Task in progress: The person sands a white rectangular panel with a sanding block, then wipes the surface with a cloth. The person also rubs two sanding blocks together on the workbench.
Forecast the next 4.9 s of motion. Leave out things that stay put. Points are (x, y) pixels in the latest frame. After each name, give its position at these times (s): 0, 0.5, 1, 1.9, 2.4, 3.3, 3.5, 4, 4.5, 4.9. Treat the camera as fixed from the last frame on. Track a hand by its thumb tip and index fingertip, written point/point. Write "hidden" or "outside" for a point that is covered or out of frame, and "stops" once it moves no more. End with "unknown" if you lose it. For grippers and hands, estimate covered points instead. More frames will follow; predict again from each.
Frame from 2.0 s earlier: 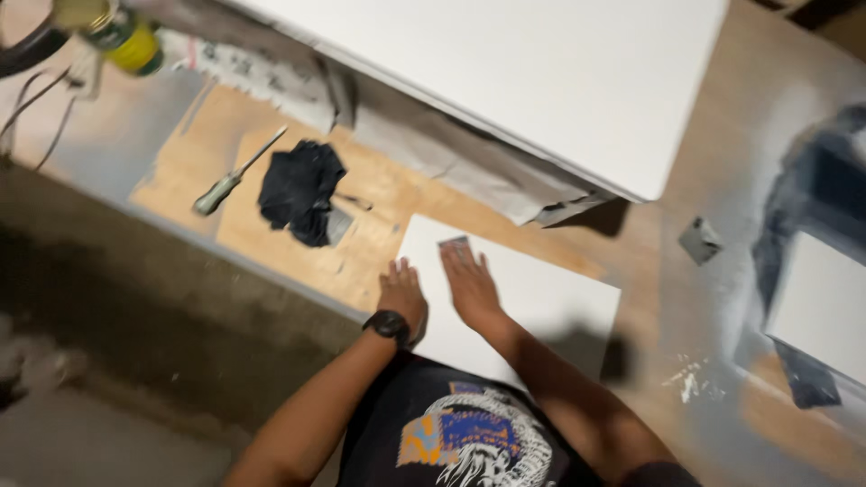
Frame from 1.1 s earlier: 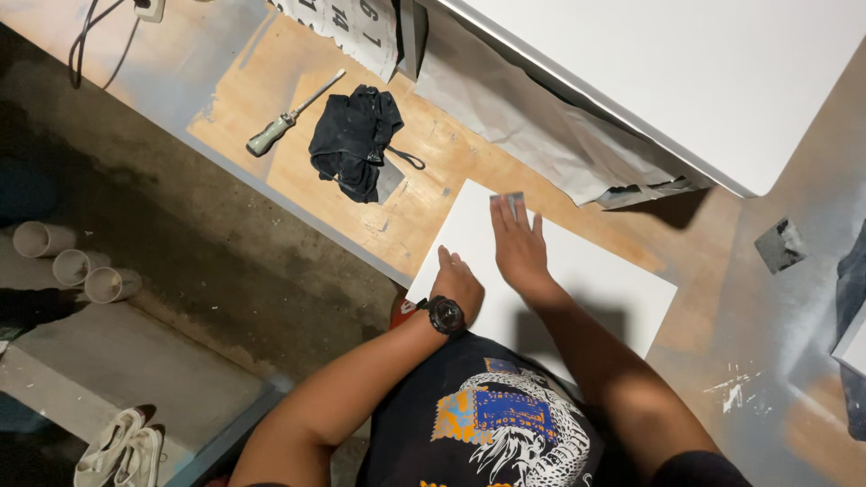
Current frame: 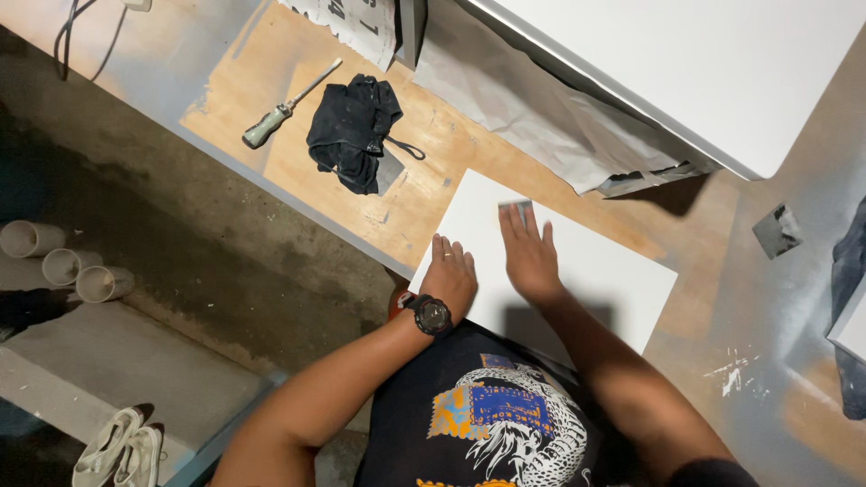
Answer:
grey sandpaper sanding block: (517, 212) (525, 226) (525, 240) (511, 238) (512, 219) (522, 209) (524, 233) (533, 218) (531, 211) (537, 221)
left hand: (462, 276)/(466, 254) (454, 282)/(467, 259) (449, 281)/(465, 257) (451, 282)/(466, 258) (453, 284)/(465, 260) (453, 282)/(464, 259) (453, 281)/(463, 259) (438, 298)/(454, 271) stops
right hand: (520, 246)/(503, 212) (526, 258)/(512, 227) (527, 271)/(511, 239) (515, 263)/(495, 242) (518, 254)/(497, 220) (527, 243)/(509, 206) (528, 269)/(510, 233) (536, 254)/(520, 218) (533, 245)/(517, 209) (541, 254)/(525, 217)

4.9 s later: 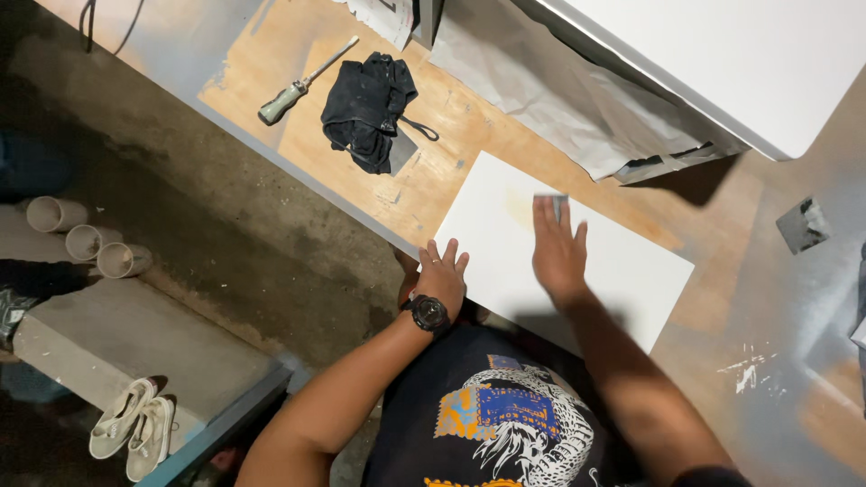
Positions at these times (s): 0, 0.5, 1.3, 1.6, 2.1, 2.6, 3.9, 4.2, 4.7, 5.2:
grey sandpaper sanding block: (551, 206) (549, 245) (534, 206) (533, 214) (518, 200) (530, 185) (642, 287) (603, 250) (600, 214) (677, 248)
left hand: (449, 283)/(462, 255) (498, 285)/(500, 287) (463, 274)/(478, 254) (455, 275)/(478, 256) (456, 275)/(479, 254) (462, 269)/(483, 252) (590, 285)/(588, 252) (512, 221)/(502, 186) (514, 235)/(489, 192) (604, 274)/(612, 255)
right hand: (553, 239)/(539, 201) (552, 276)/(536, 243) (541, 241)/(521, 204) (538, 250)/(517, 215) (522, 233)/(504, 200) (532, 221)/(517, 182) (632, 309)/(649, 272) (592, 274)/(608, 239) (599, 243)/(607, 208) (678, 266)/(687, 243)

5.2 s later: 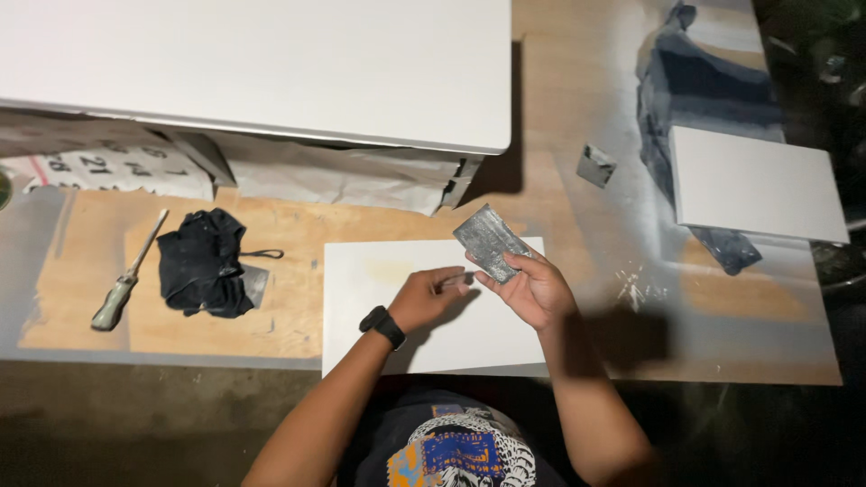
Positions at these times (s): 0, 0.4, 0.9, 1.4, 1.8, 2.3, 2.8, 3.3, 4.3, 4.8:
grey sandpaper sanding block: (491, 243) (493, 266) (493, 300) (486, 301) (456, 290) (397, 280) (426, 269) (415, 270) (358, 279) (397, 262)
left hand: (466, 290)/(466, 271) (463, 255)/(464, 252) (474, 283)/(474, 278) (454, 285)/(455, 287) (406, 271)/(411, 286) (359, 317)/(357, 275) (353, 326)/(353, 282) (350, 332)/(351, 285) (351, 329)/(333, 275) (354, 328)/(342, 275)
right hand: (499, 256)/(496, 235) (503, 277)/(497, 252) (493, 288)/(473, 272) (487, 291)/(467, 282) (455, 282)/(446, 272) (404, 292)/(397, 275) (432, 289)/(428, 260) (416, 287)/(416, 263) (369, 297)/(355, 270) (411, 282)/(400, 252)

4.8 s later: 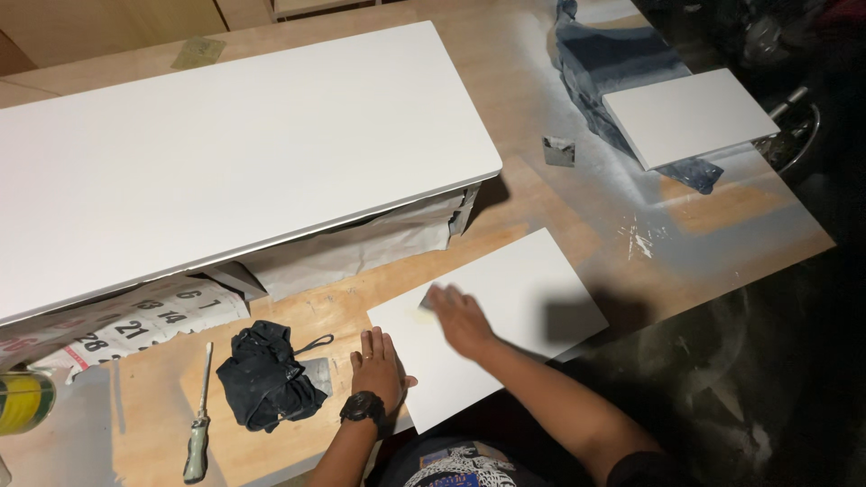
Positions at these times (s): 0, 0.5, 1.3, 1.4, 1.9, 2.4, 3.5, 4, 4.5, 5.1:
grey sandpaper sanding block: (432, 300) (457, 285) (461, 281) (439, 309) (423, 323) (457, 287) (445, 325) (450, 329) (458, 293) (442, 302)
left hand: (415, 377)/(384, 333) (416, 382)/(386, 329) (417, 385)/(388, 324) (416, 385)/(388, 324) (414, 387)/(390, 324) (414, 390)/(385, 322) (413, 385)/(381, 319) (394, 367)/(382, 322) (445, 392)/(414, 322) (438, 392)/(410, 322)
right hand: (451, 313)/(430, 290) (465, 304)/(461, 276) (468, 298)/(462, 276) (446, 328)/(437, 305) (436, 340)/(420, 319) (473, 302)/(458, 277) (463, 346)/(439, 321) (462, 341)/(448, 324) (468, 306)/(453, 293) (446, 317)/(435, 302)

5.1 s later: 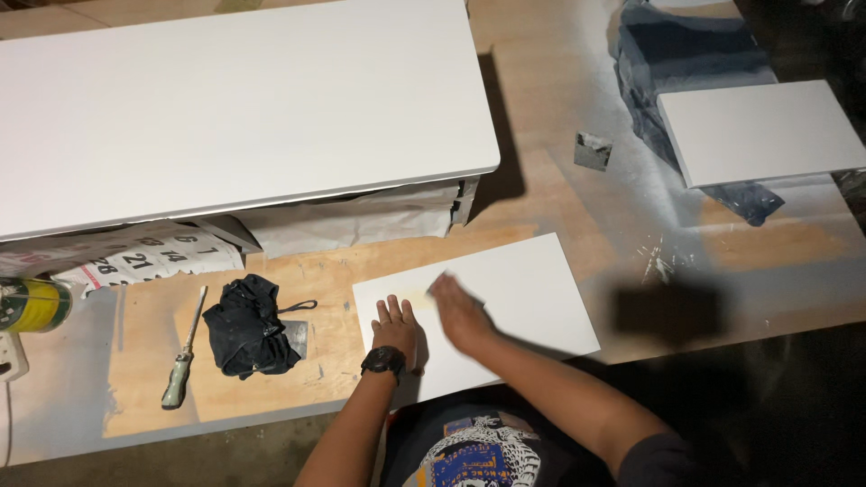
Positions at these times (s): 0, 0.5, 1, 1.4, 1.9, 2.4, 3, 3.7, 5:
grey sandpaper sanding block: (440, 287) (443, 314) (448, 300) (447, 304) (464, 263) (464, 264) (445, 304) (456, 302) (470, 283)
left hand: (416, 375)/(403, 301) (401, 360)/(402, 302) (423, 373)/(403, 301) (415, 361)/(403, 299) (407, 357)/(402, 300) (407, 357)/(401, 300) (408, 361)/(402, 302) stops
right hand: (441, 303)/(433, 285) (452, 334)/(435, 313) (455, 316)/(440, 298) (460, 319)/(443, 303) (472, 278)/(464, 257) (469, 281)/(463, 260) (457, 318)/(441, 300) (463, 318)/(451, 300) (481, 303)/(467, 285)

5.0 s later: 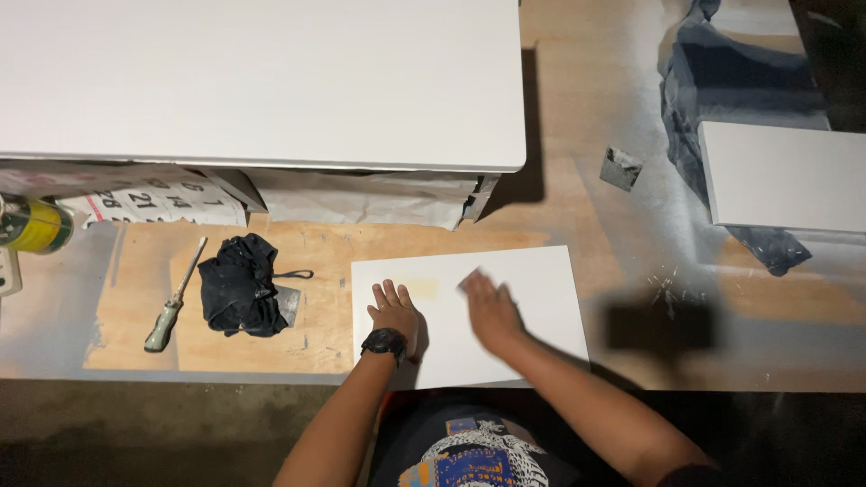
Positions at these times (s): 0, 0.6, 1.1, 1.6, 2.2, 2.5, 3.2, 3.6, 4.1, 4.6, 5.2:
grey sandpaper sanding block: (472, 283) (476, 264) (444, 294) (468, 288) (495, 257) (490, 261) (472, 305) (474, 299) (463, 276) (471, 261) (460, 289)
left hand: (393, 354)/(399, 288) (397, 348)/(399, 287) (427, 352)/(416, 291) (447, 372)/(430, 297) stops
right hand: (479, 305)/(469, 284) (478, 283)/(475, 262) (455, 315)/(440, 292) (477, 309)/(463, 287) (498, 272)/(495, 250) (498, 275)/(492, 254) (483, 327)/(468, 306) (484, 322)/(471, 299) (478, 292)/(457, 273) (486, 279)/(469, 254) (469, 314)/(454, 290)

